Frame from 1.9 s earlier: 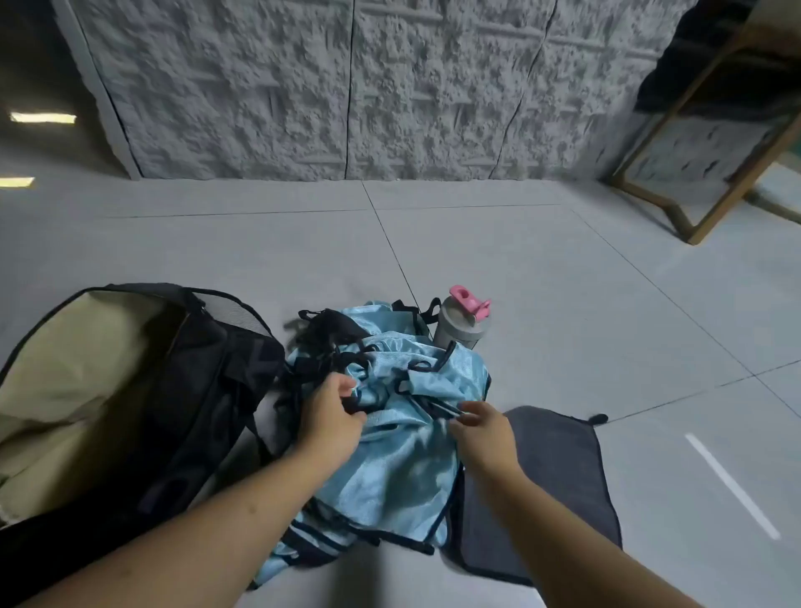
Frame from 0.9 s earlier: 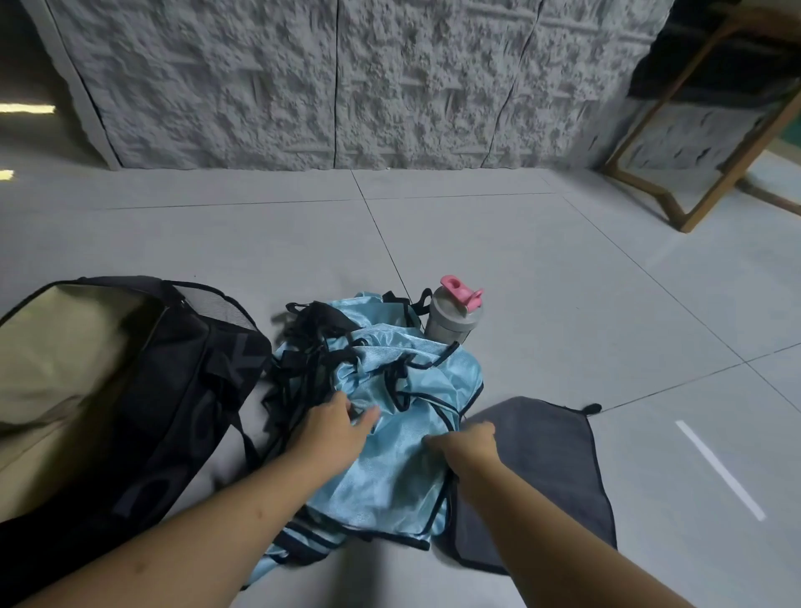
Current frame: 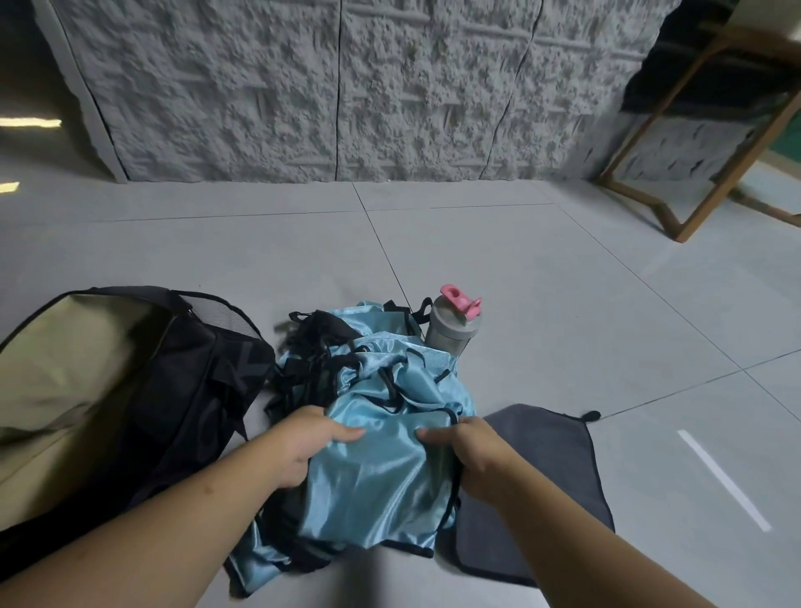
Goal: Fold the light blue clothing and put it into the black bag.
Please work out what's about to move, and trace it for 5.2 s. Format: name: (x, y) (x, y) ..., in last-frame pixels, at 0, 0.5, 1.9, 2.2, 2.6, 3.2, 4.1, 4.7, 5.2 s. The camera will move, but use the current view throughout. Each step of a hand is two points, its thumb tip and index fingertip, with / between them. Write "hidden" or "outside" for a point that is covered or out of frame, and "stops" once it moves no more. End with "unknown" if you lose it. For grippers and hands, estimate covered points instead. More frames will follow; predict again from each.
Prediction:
light blue satin garment with black trim: (382, 451) (352, 403) (301, 390) (297, 400) (280, 375) (186, 384) (100, 403) (116, 438) (65, 469)
left hand: (371, 441)/(351, 435) (330, 339)/(347, 354) (269, 330)/(266, 335) (247, 398)/(246, 339) (210, 346)/(191, 350) (94, 345)/(113, 333) (30, 447)/(35, 429) (22, 482)/(10, 439) (128, 409)/(138, 386)
right hand: (416, 444)/(416, 441) (403, 392)/(396, 382) (347, 346)/(381, 263) (329, 390)/(337, 359) (320, 384)/(352, 376) (251, 345)/(249, 342) (114, 358)/(120, 358) (157, 399)/(167, 374) (141, 384)/(157, 370)

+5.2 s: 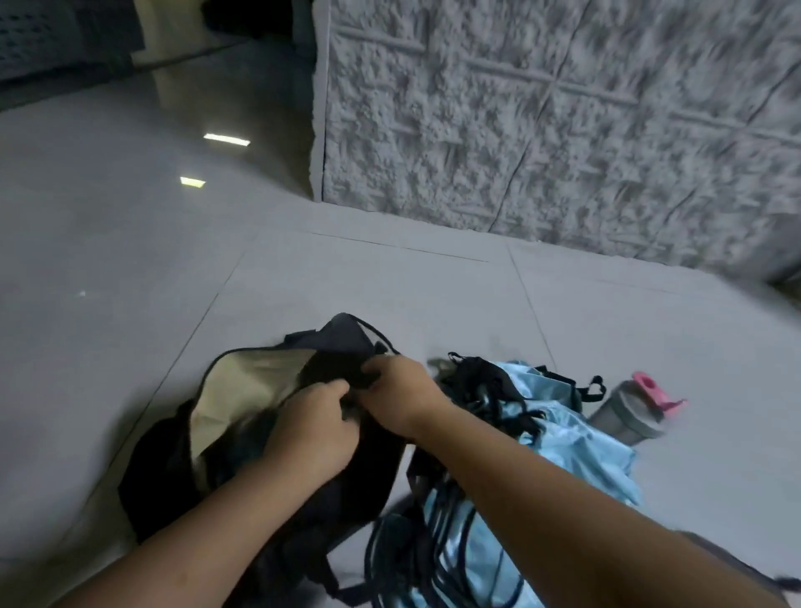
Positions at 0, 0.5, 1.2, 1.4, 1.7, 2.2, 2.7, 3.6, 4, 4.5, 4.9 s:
light blue satin garment with black trim: (557, 470) (557, 470) (564, 524) (580, 530) (566, 533) (558, 530) (560, 539) (527, 491) (536, 494) (530, 467) (524, 477)
left hand: (348, 411)/(353, 391) (529, 461)/(506, 430) (490, 429)/(480, 435) (529, 446)/(498, 387) (528, 435)/(522, 423) (525, 448)/(475, 447) (521, 491)/(503, 493) (503, 437)/(473, 409) (541, 449)/(512, 418) (486, 435)/(468, 421) (475, 491)/(469, 459)
right hand: (361, 390)/(366, 380) (585, 468)/(587, 447) (622, 488)/(614, 485) (628, 470)/(620, 460) (600, 494)/(598, 479) (580, 508)/(576, 515) (575, 516)/(565, 512) (565, 458)/(568, 446) (560, 460)/(552, 432) (579, 441)/(611, 454) (574, 377)/(567, 384)

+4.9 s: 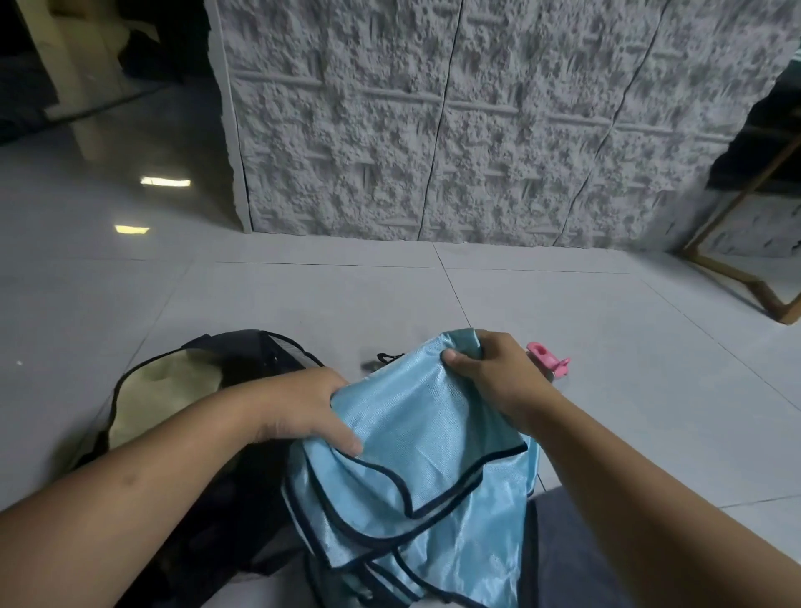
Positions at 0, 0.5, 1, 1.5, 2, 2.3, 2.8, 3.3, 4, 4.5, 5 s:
light blue satin garment with black trim: (407, 441) (283, 418) (226, 375) (235, 427) (237, 429) (226, 435) (207, 445) stops
light blue satin garment with black trim: (476, 552) (476, 552) (476, 552) (476, 552) (476, 552) (476, 552) (476, 552) (506, 482) (514, 481) (507, 490) (510, 483)
left hand: (357, 458)/(360, 435) (218, 423)/(228, 387) (173, 405)/(179, 385) (167, 464)/(174, 444) (202, 451)/(202, 406) (271, 377)/(271, 387) (447, 461)/(441, 447) (461, 443)/(434, 413) (460, 454)/(436, 459) (458, 460)/(420, 444) (463, 454)/(460, 452)
right hand: (442, 350)/(439, 358) (312, 385)/(327, 384) (238, 337)/(250, 343) (248, 421)/(258, 412) (252, 396)/(261, 370) (290, 378)/(285, 370) (483, 446)/(483, 429) (507, 475)/(528, 466) (501, 460)/(502, 457) (505, 463)/(520, 437) (518, 441)/(514, 434)

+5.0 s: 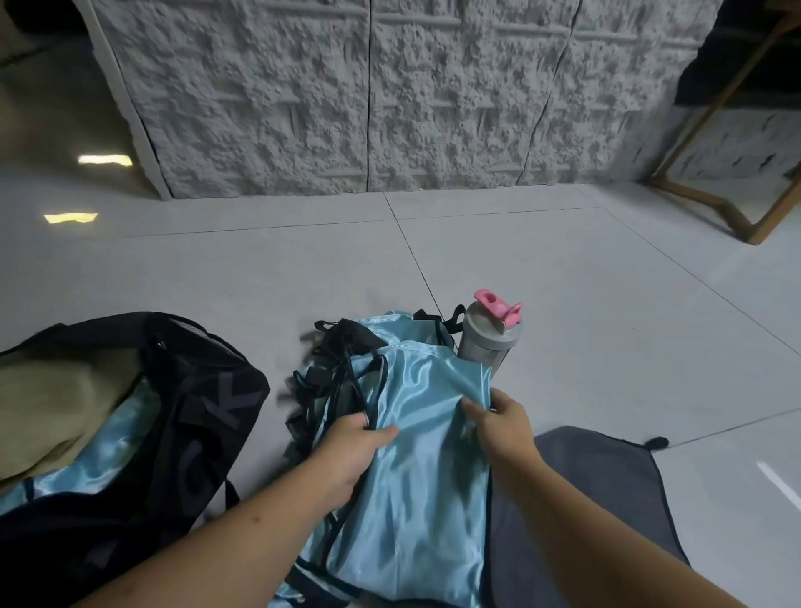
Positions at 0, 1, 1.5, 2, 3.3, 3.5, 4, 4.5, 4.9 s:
light blue satin garment with black trim: (419, 474) (420, 473) (403, 454) (380, 454) (358, 458) (353, 464) (338, 461) (311, 473) (217, 458)
left hand: (402, 426)/(398, 424) (402, 450)/(398, 438) (371, 375)/(345, 380) (359, 402)/(365, 387) (327, 393)/(317, 351) (325, 392)/(315, 357) (336, 343)/(345, 363) (301, 434)/(309, 413) (194, 422)/(214, 399)
right hand: (467, 403)/(463, 395) (439, 424)/(441, 418) (427, 385)/(410, 382) (410, 376)/(401, 371) (378, 427)/(375, 384) (392, 444)/(389, 415) (370, 396)/(399, 388) (326, 405)/(316, 369) (257, 432)/(248, 419)

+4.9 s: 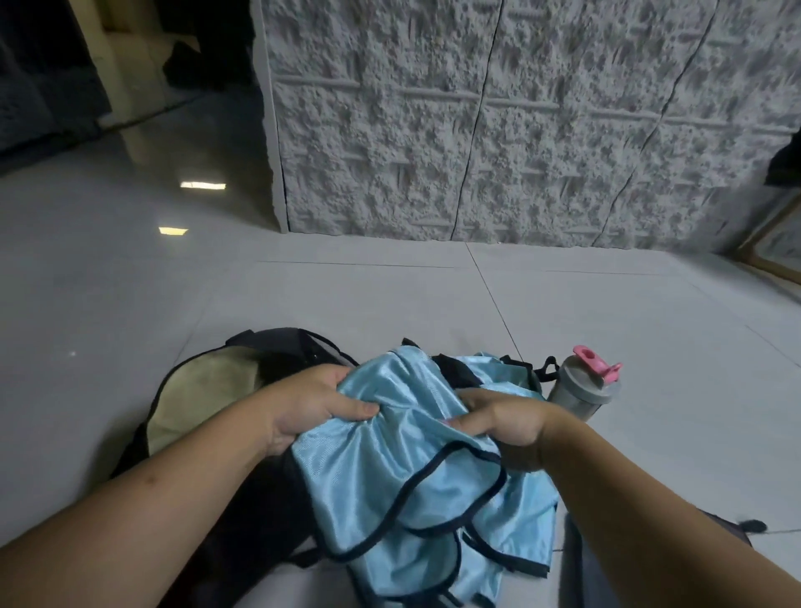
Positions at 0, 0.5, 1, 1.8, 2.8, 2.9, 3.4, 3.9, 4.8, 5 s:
light blue satin garment with black trim: (398, 451) (276, 403) (249, 407) (272, 421) (263, 426) stops
light blue satin garment with black trim: (513, 520) (513, 520) (513, 520) (513, 520) (513, 520) (513, 520) (530, 470) (540, 469) (497, 477) (487, 472)
left hand: (381, 421)/(383, 406) (256, 387)/(265, 373) (232, 397)/(239, 380) (267, 403)/(260, 395) (400, 393)/(399, 397) (445, 408)/(447, 410) (494, 424)/(462, 408) (483, 397)/(477, 411) (437, 422)/(456, 377) (425, 416)/(450, 420)
right hand: (432, 436)/(410, 426) (320, 394)/(318, 393) (283, 400)/(292, 405) (304, 415)/(322, 396) (478, 430)/(469, 420) (503, 443)/(496, 431) (551, 449)/(567, 438) (541, 449)/(536, 446) (525, 440)/(528, 403) (513, 432)/(509, 436)

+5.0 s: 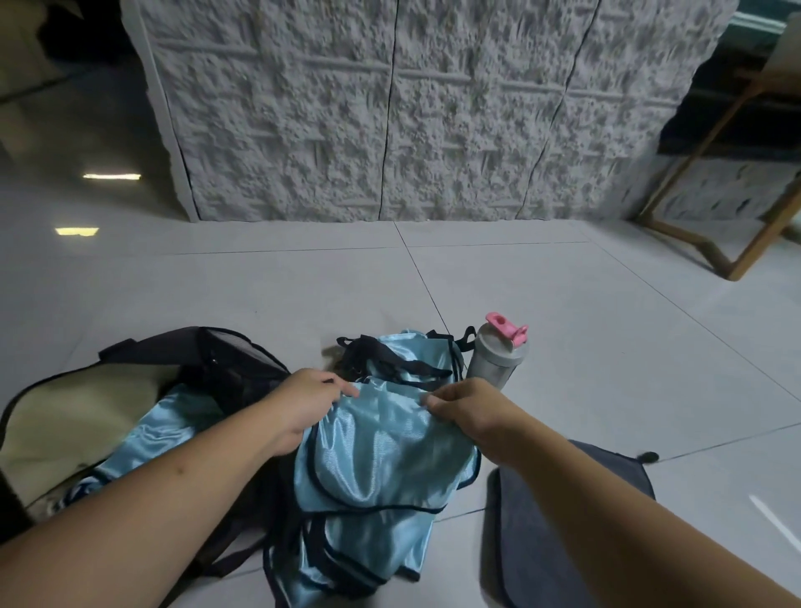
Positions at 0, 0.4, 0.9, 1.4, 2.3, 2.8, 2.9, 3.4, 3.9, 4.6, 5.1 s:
light blue satin garment with black trim: (382, 449) (380, 456) (386, 434) (327, 421) (158, 419) (181, 418) (190, 424) (181, 406) (164, 430) stops
light blue satin garment with black trim: (382, 539) (382, 539) (382, 539) (382, 539) (382, 539) (382, 539) (382, 539) (382, 539) (382, 539) (382, 539) (416, 460)
left hand: (335, 400)/(361, 400) (349, 433)/(350, 405) (336, 409)/(340, 395) (262, 389)/(272, 381) (108, 443)/(99, 452) (116, 466)/(122, 449) (115, 478)/(128, 440) (208, 434)/(213, 405) (225, 431)/(225, 411) (378, 444)/(365, 426) (374, 435)/(366, 439)
right hand: (423, 404)/(420, 409) (426, 448)/(422, 431) (436, 400)/(427, 400) (367, 390)/(368, 386) (198, 380)/(195, 389) (226, 404)/(230, 387) (229, 408)/(239, 380) (223, 422)/(228, 418) (218, 422)/(212, 415) (434, 445)/(433, 420) (450, 453)/(451, 453)

